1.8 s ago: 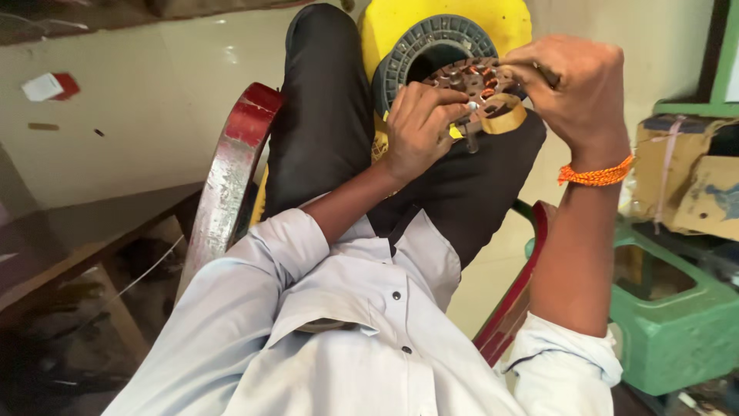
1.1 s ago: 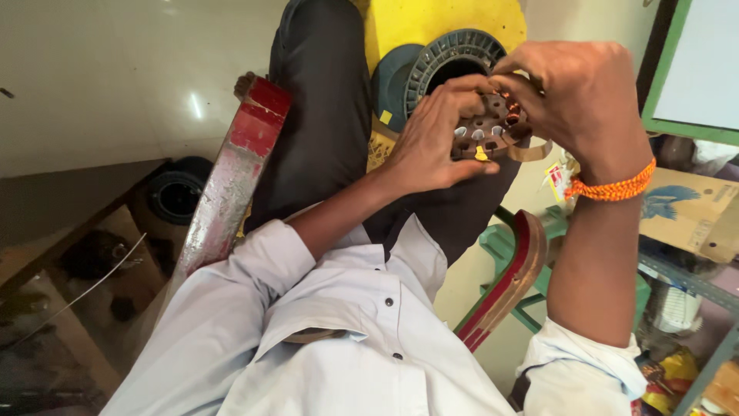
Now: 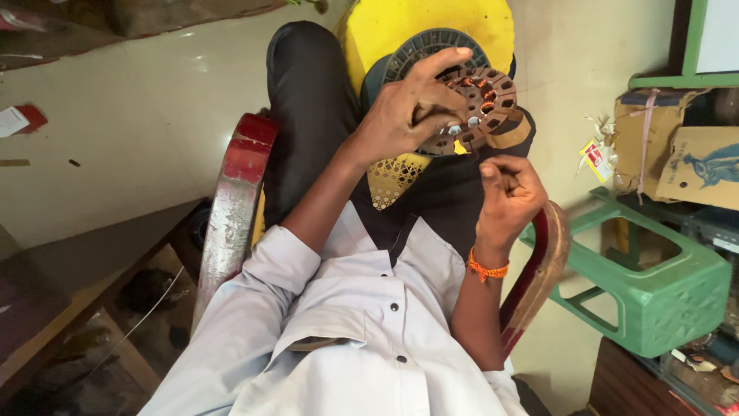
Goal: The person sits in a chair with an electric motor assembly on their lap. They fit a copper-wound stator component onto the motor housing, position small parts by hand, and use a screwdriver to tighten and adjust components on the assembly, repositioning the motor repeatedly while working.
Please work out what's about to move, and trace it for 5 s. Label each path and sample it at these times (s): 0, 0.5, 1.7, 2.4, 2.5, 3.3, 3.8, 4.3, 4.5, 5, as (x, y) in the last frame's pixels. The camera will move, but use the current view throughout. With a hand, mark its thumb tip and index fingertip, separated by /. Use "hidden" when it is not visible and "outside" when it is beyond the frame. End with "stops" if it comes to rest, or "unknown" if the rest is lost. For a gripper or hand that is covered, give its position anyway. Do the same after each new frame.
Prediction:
round slotted motor stator with copper windings: (468, 110) (476, 106) (476, 104) (479, 103) (479, 103) (480, 101) stops
left hand: (453, 123)/(463, 102) (458, 127)/(469, 115) (459, 128)/(469, 46) (462, 125)/(472, 41) (462, 126)/(472, 40) (470, 131)/(478, 114) (482, 132)/(498, 55) (471, 98)/(484, 49) (474, 110)/(495, 85) (480, 120)/(496, 94)
right hand: (488, 160)/(495, 164) (512, 168)/(539, 149) (501, 147)/(508, 150) (520, 148)/(528, 144) (519, 147)/(524, 148) (510, 152)/(517, 157) (519, 159)/(528, 142) (506, 149)/(513, 150) (506, 150)/(512, 151) (512, 146)/(517, 152)

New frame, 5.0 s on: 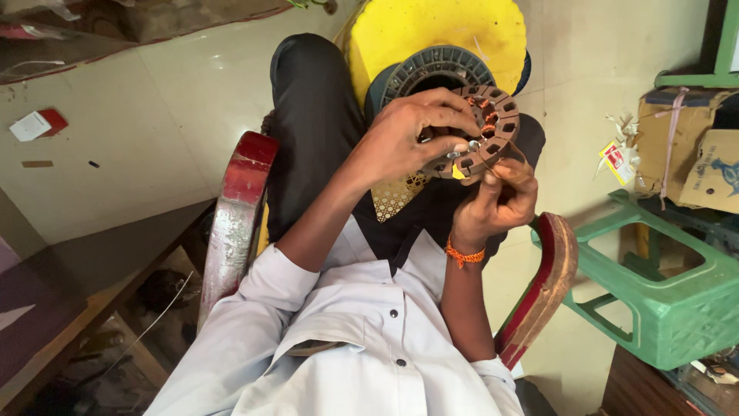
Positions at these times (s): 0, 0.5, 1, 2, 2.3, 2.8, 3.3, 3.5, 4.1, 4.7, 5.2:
round slotted motor stator with copper windings: (469, 131) (468, 130) (476, 131) (480, 134) (480, 135) (480, 137) (478, 128) (476, 129) (470, 134) (456, 141) (452, 142)
left hand: (463, 148)/(477, 126) (465, 144)/(473, 127) (463, 143)/(475, 129) (464, 147)/(472, 133) (466, 147)/(476, 133) (475, 143)/(485, 127) (492, 179)/(494, 134) (473, 165)/(481, 128) (476, 163)/(471, 141) (459, 174)/(455, 149) (455, 174)/(452, 152)
right hand: (492, 168)/(497, 172) (489, 164)/(494, 172) (491, 168)/(500, 170) (486, 171)/(488, 165) (490, 168)/(490, 160) (507, 161)/(510, 151) (513, 158)/(512, 151) (510, 154)/(510, 154) (536, 162)/(540, 159) (507, 174)/(518, 172) (478, 122)/(487, 121)

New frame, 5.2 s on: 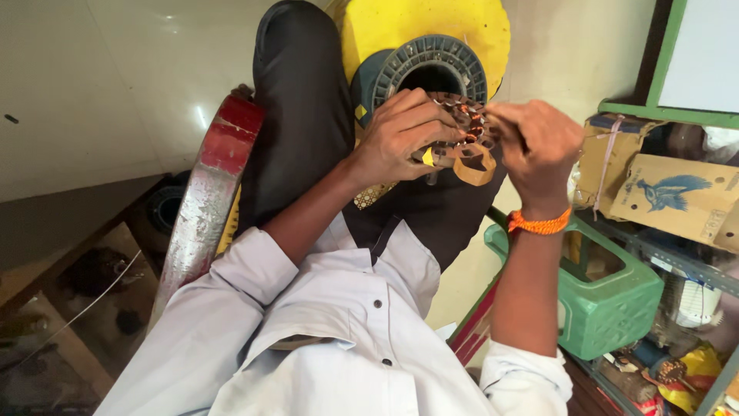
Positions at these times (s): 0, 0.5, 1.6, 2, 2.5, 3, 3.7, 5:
round slotted motor stator with copper windings: (456, 127) (456, 125) (462, 129) (457, 139) (470, 144) (484, 146) (479, 123) (470, 146)
left hand: (454, 159)/(457, 136) (459, 145)/(448, 126) (457, 143)/(480, 56) (455, 155)/(490, 67) (459, 156)/(508, 114) (471, 192)/(492, 111) (472, 161)/(490, 131) (459, 159)/(498, 83)
right hand: (484, 111)/(493, 110) (461, 80)/(476, 81) (472, 244)/(487, 242) (469, 252)/(464, 247) (460, 223)/(454, 218) (584, 207)/(570, 203) (647, 115)/(640, 118) (489, 235)/(489, 231)

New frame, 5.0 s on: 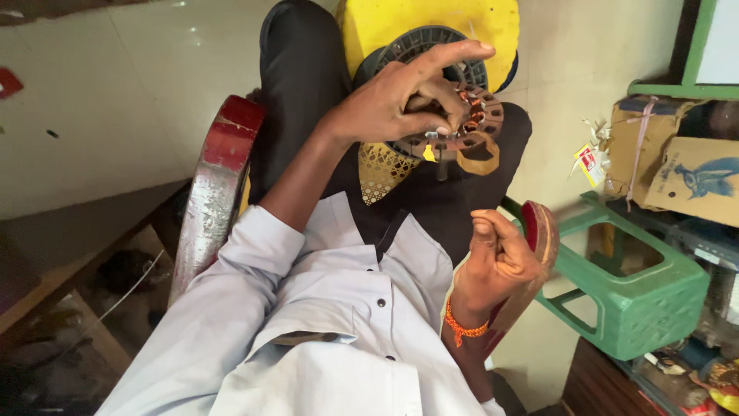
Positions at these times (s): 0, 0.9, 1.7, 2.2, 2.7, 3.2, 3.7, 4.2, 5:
round slotted motor stator with copper windings: (455, 120) (462, 141) (460, 117) (448, 138) (452, 142) (460, 145) (465, 130) (469, 129) (454, 128)
left hand: (446, 136)/(477, 52) (474, 204)/(482, 107) (462, 131)/(483, 23) (443, 145)/(481, 57) (444, 147)/(488, 71) (456, 187)/(480, 100) (472, 167)/(493, 115) (475, 172)/(470, 87) (454, 137)/(453, 50)
right hand: (482, 213)/(482, 209) (585, 153)/(572, 155) (547, 115)/(553, 117) (458, 209)/(462, 207) (470, 211)/(465, 209) (526, 182)/(520, 182) (588, 123)/(585, 126) (503, 38)/(498, 26) (490, 179)/(503, 175)

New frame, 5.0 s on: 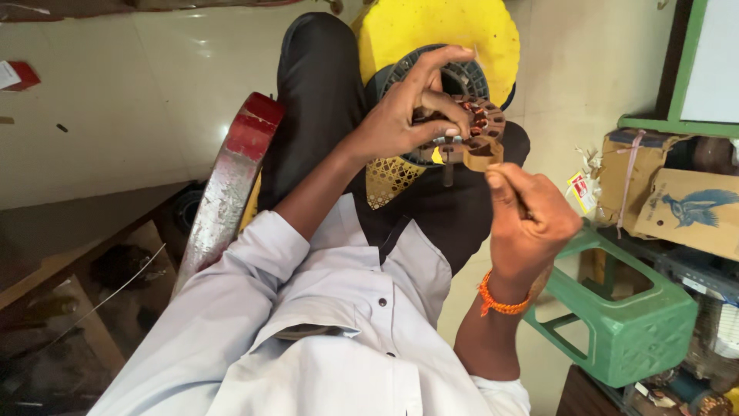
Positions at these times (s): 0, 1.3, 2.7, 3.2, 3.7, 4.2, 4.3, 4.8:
round slotted motor stator with copper windings: (460, 125) (472, 126) (471, 126) (460, 127) (449, 127) (449, 129) (452, 130) (454, 141)
left hand: (459, 133)/(462, 53) (489, 166)/(488, 104) (477, 126)/(475, 46) (465, 133)/(473, 63) (446, 126)/(454, 56) (446, 134)/(455, 54) (447, 137)/(456, 61) (446, 149)/(460, 104)
right hand: (491, 171)/(503, 167) (535, 157)/(539, 154) (506, 129)/(521, 127) (518, 160)/(524, 148) (536, 147)/(542, 149) (510, 189)/(520, 190) (494, 203)/(502, 202) (462, 217)/(460, 213)

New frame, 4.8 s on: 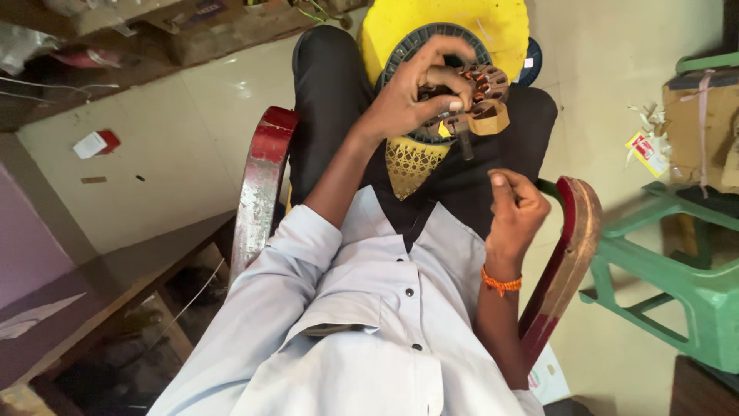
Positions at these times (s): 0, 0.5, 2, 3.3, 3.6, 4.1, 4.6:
round slotted motor stator with copper windings: (466, 95) (488, 100) (498, 56) (486, 96) (511, 77) (517, 77) (511, 78)
left hand: (460, 103)/(466, 57) (509, 140)/(497, 81) (475, 93)/(481, 10) (487, 141)/(442, 86) (483, 90)/(468, 66) (504, 80)/(468, 46) (525, 98)/(489, 39)
right hand: (495, 176)/(493, 173) (548, 148)/(546, 145) (532, 30)/(532, 27) (492, 104)/(502, 104) (525, 90)/(528, 80) (542, 94)/(542, 84) (547, 107)/(546, 101)

